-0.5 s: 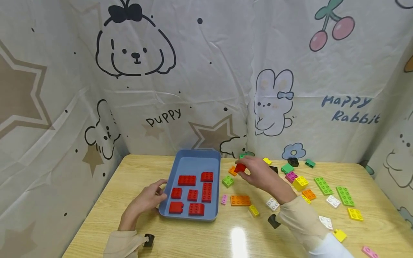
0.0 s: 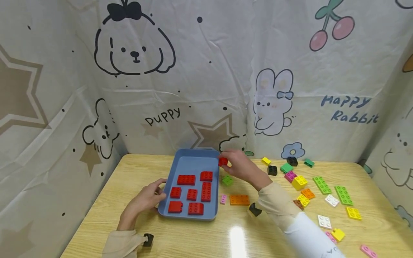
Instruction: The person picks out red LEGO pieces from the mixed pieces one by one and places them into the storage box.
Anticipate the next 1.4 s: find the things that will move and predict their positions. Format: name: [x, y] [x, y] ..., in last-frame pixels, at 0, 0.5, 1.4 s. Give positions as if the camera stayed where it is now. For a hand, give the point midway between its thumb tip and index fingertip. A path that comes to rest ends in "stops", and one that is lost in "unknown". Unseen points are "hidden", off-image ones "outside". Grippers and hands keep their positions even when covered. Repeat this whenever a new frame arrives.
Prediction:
small red LEGO brick: [223, 161] [213, 160] hidden
right hand: [215, 162] [206, 160] unknown

